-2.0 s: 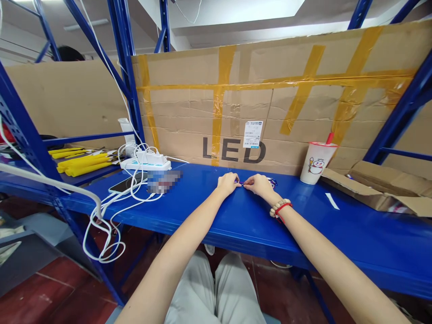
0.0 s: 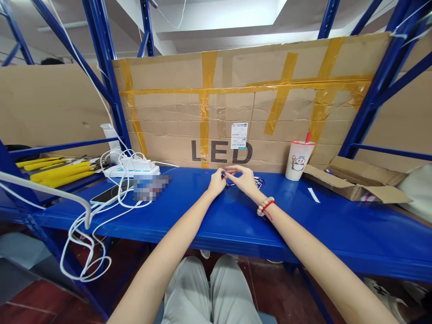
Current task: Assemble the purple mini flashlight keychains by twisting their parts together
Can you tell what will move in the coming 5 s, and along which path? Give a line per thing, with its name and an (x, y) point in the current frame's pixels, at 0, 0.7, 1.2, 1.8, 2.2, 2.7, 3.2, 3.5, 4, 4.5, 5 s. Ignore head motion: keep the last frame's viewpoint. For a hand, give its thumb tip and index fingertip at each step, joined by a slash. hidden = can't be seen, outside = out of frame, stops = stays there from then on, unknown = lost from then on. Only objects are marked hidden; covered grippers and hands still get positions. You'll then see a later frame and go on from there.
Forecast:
right hand: (227, 174)/(226, 169) (227, 177)/(223, 172) (229, 178)/(225, 175) (228, 186)/(228, 185) (228, 186)/(227, 186) (227, 186)/(227, 186) stops

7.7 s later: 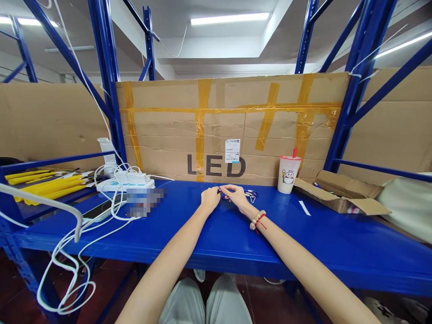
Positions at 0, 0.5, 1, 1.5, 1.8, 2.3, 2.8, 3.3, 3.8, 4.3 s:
right hand: (220, 188)/(219, 189) (221, 188)/(220, 188) (224, 188)/(223, 189) (223, 190)/(223, 193) (223, 189)/(223, 191) (226, 192)/(226, 195) stops

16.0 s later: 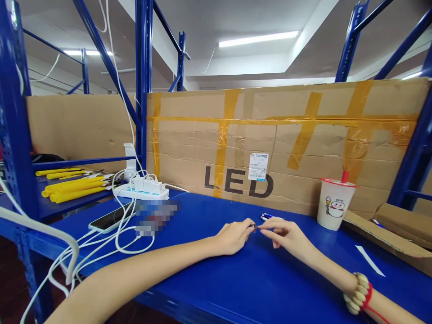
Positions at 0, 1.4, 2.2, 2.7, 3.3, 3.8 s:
purple mini flashlight body: (252, 227) (251, 240) (248, 239) stops
left hand: (252, 227)/(255, 230) (251, 243)/(253, 244) (252, 242)/(249, 242) (252, 240)/(251, 240) (253, 239)/(254, 238) (252, 236)/(254, 237)
right hand: (261, 231)/(257, 230) (254, 240)/(257, 242) (252, 240)/(259, 248) (252, 237)/(258, 248) (253, 233)/(258, 245) (253, 232)/(256, 241)

